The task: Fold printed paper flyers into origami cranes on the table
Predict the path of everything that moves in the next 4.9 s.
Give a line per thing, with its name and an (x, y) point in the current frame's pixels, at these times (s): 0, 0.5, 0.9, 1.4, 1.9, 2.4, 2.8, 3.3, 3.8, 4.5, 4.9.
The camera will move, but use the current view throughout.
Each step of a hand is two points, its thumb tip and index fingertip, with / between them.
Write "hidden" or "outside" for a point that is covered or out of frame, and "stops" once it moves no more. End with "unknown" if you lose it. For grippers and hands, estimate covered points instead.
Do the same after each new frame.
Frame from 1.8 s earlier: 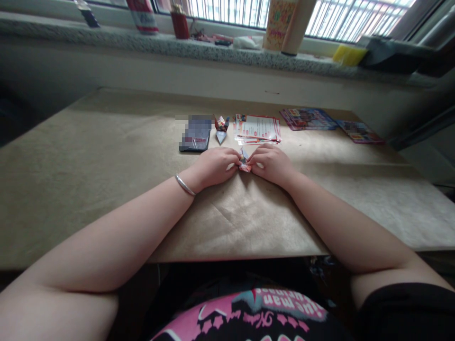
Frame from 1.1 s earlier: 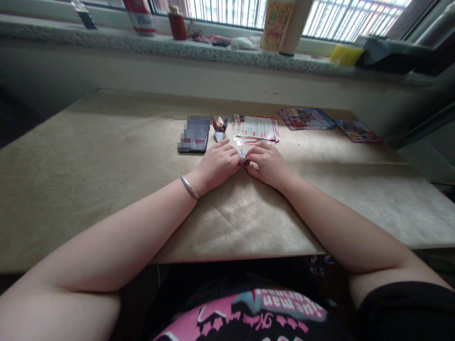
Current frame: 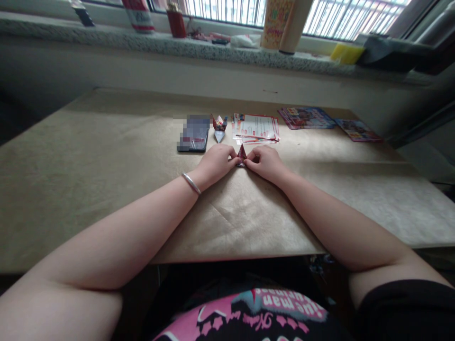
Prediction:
partly folded flyer paper crane: (242, 156) (242, 157) (242, 159) (242, 159) (243, 163) (243, 164) (242, 167) stops
left hand: (238, 160)/(234, 163) (239, 160)/(233, 162) (241, 160)/(241, 160) (243, 161)/(244, 154) (241, 161)/(246, 151) (242, 167)/(236, 163) (239, 167)/(237, 163) (241, 165)/(239, 166) (240, 162)/(241, 164) (242, 166)/(242, 167) (241, 165)/(240, 168)
right hand: (245, 161)/(248, 164) (245, 161)/(245, 163) (244, 161)/(244, 163) (243, 161)/(245, 161) (243, 162)/(248, 162) (246, 169)/(246, 171) (246, 172)/(247, 172) (249, 165)/(249, 169) stops

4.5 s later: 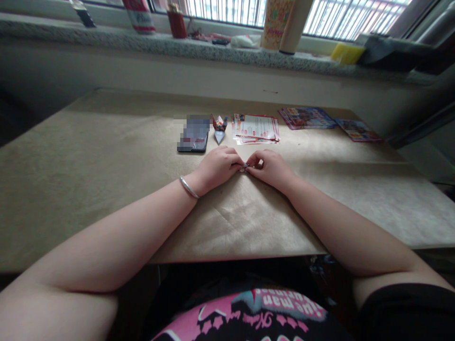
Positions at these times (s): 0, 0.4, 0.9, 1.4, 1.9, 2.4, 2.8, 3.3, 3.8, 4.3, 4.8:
partly folded flyer paper crane: (245, 168) (245, 168) (244, 156) (244, 155) (243, 156) (243, 156) (245, 161) (246, 168) stops
left hand: (241, 166)/(242, 167) (241, 166)/(240, 168) (240, 159)/(240, 160) (244, 156)/(245, 153) (243, 157)/(245, 157) (242, 157)/(244, 158) (247, 160)/(244, 164) (242, 174)/(246, 174) (245, 171)/(244, 170) (246, 169)/(243, 169) (248, 170)/(244, 163)
right hand: (247, 169)/(250, 168) (248, 167)/(251, 171) (244, 161)/(250, 160) (247, 157)/(247, 160) (247, 155)/(251, 154) (243, 157)/(250, 160) (248, 159)/(249, 161) (252, 166)/(249, 169) (248, 165)/(248, 170) (249, 164)/(247, 159) (249, 164)/(248, 159)

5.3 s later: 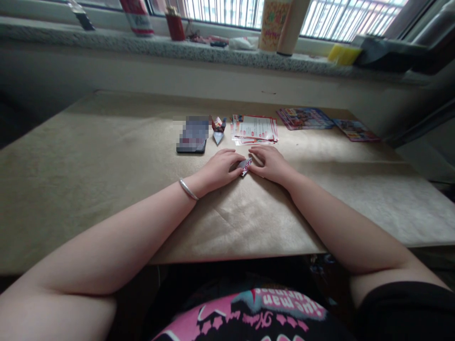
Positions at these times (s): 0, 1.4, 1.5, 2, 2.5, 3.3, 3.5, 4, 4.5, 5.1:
partly folded flyer paper crane: (245, 168) (241, 159) (242, 159) (241, 159) (241, 162) (243, 166) (243, 167) (242, 169) (242, 171) (243, 173)
left hand: (244, 169)/(246, 163) (246, 165)/(243, 164) (247, 163)/(245, 165) (245, 158)/(240, 160) (248, 160)/(242, 162) (247, 164)/(245, 167) stops
right hand: (247, 167)/(247, 154) (244, 161)/(246, 162) (245, 160)/(247, 162) (241, 166)/(247, 167) (246, 161)/(248, 163) (249, 163)/(245, 157) (249, 163)/(244, 158) (246, 164)/(244, 159) (245, 164)/(244, 158) (245, 165)/(241, 163)

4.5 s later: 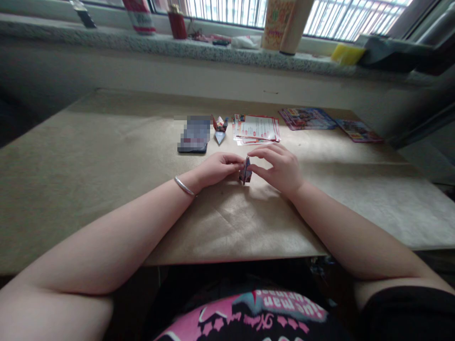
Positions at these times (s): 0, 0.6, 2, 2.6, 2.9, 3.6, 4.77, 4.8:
left hand: (249, 168)/(248, 171) (248, 167)/(249, 168) (250, 168)/(246, 156) (246, 164)/(243, 163) (246, 162)/(242, 159) (246, 162)/(242, 161) (253, 163)/(247, 165) (253, 163)/(247, 165)

